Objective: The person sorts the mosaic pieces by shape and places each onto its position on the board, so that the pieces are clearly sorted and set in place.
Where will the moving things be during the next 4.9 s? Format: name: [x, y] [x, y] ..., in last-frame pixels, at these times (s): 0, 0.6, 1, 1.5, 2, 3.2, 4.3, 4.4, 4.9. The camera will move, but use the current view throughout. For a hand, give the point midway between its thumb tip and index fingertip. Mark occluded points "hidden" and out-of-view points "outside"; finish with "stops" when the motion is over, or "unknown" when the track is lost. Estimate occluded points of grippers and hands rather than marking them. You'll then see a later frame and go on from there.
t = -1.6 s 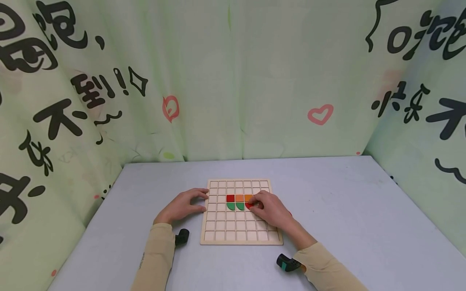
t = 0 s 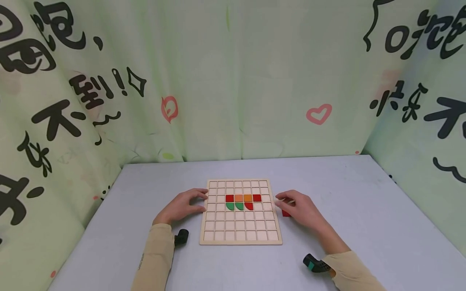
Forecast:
red quarter-circle mosaic piece: [285, 213] [285, 213] [285, 213] [293, 204] [288, 209] [287, 207] [280, 204] [279, 203] [268, 202]
right hand: [282, 199] [291, 202] [289, 210] [294, 203] [290, 208] [294, 204] [287, 202] [285, 202] [275, 201]

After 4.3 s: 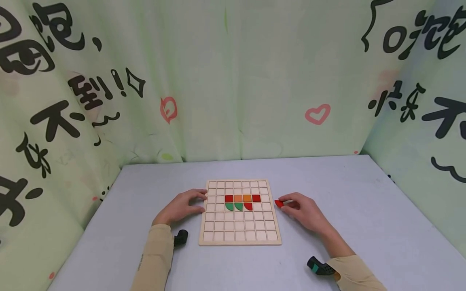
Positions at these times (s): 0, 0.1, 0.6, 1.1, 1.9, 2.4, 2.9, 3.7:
red quarter-circle mosaic piece: [279, 204] [278, 203] [268, 202] [259, 206] [257, 206] [257, 206] [257, 207] hidden
right hand: [286, 203] [285, 202] [274, 201] [265, 205] stops

